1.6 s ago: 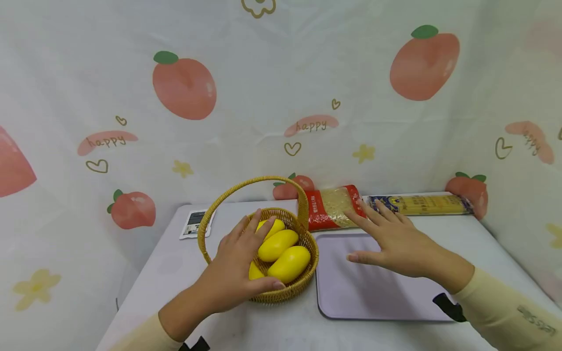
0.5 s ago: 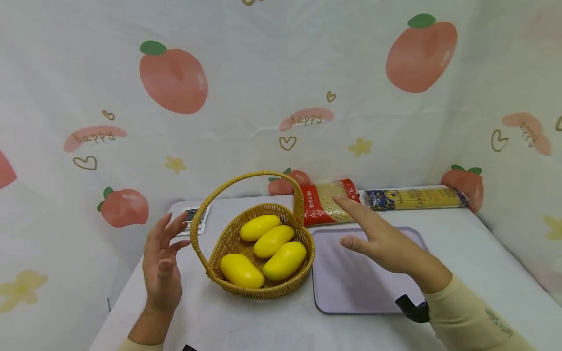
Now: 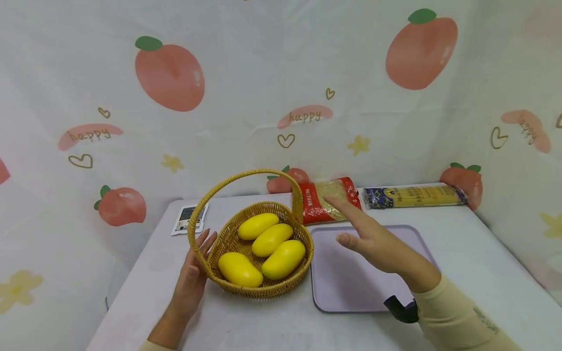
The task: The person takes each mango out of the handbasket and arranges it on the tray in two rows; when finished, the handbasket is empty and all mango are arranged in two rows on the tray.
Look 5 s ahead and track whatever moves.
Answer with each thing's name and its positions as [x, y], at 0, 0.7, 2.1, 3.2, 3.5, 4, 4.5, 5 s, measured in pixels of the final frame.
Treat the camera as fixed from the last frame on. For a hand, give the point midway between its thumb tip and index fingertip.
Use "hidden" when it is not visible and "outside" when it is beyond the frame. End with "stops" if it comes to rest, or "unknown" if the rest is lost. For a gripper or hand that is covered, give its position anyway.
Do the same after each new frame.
yellow mango: [284, 259] [284, 259] [284, 259] [272, 269] [271, 260] [281, 247] [309, 234] [347, 218]
left hand: [196, 243] [209, 248] [222, 257] stops
right hand: [327, 215] [297, 224] [269, 220] [268, 273] [267, 262] [276, 246] [305, 233] [344, 215]

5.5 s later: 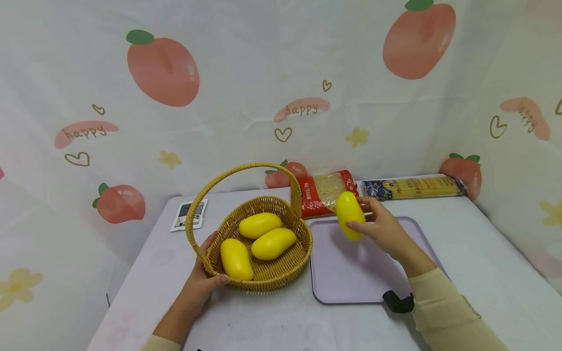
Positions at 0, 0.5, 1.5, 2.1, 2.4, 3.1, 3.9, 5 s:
yellow mango: [350, 215] [352, 233] stops
right hand: [349, 211] [348, 228] [350, 230] [351, 227] [353, 211] [361, 194] [334, 211] [292, 218]

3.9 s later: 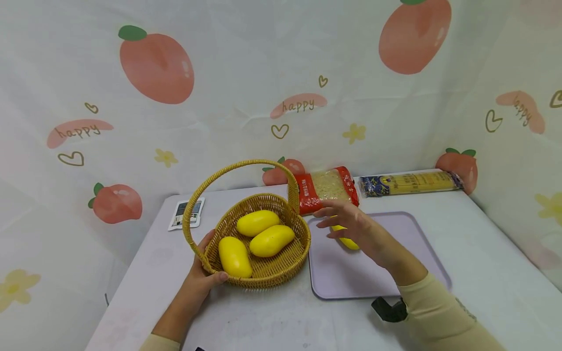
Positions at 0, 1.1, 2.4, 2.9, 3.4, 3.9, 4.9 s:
yellow mango: [271, 241] [271, 241] [269, 246] [268, 258] [266, 255] [264, 247] [275, 247]
right hand: [332, 207] [290, 215] [252, 252] [256, 261] [254, 257] [252, 248] [266, 246]

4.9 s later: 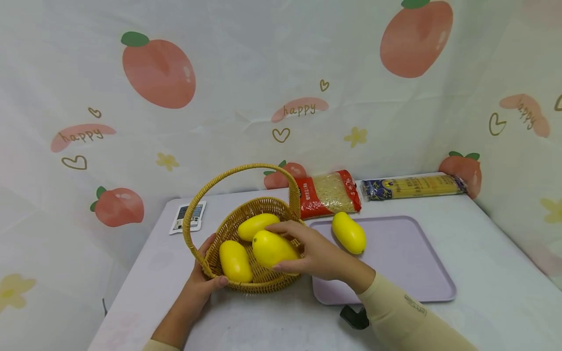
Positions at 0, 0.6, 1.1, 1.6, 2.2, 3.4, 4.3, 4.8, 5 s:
yellow mango: [276, 252] [307, 258] [338, 240] [366, 218] [388, 207] [386, 226] stops
right hand: [266, 250] [298, 255] [332, 234] [362, 209] [386, 194] [388, 218] [388, 215] [404, 193] [404, 189]

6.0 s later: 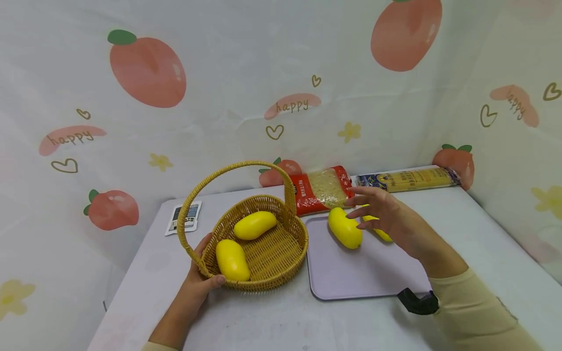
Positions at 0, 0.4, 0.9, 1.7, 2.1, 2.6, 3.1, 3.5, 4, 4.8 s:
yellow mango: [232, 260] [232, 260] [232, 260] [232, 260] [232, 260] [233, 264] [234, 266] [238, 267] [236, 252] [252, 246]
right hand: [361, 194] [323, 218] [279, 234] [239, 240] [233, 241] [224, 248] [227, 261] [229, 263] [230, 249] [250, 245]

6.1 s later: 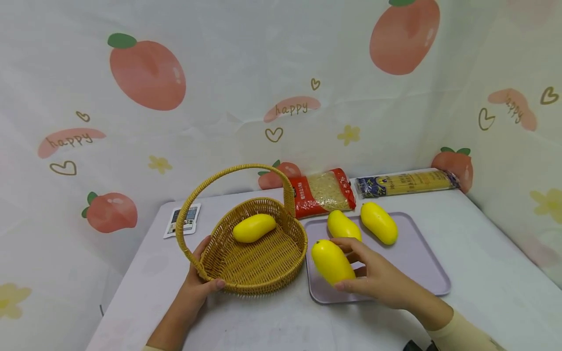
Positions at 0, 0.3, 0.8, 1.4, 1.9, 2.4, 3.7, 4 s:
yellow mango: [333, 264] [349, 261] [356, 271] [355, 274] stops
right hand: [331, 262] [346, 262] [352, 273] [353, 273] [349, 271] [352, 267] [366, 223] [360, 220]

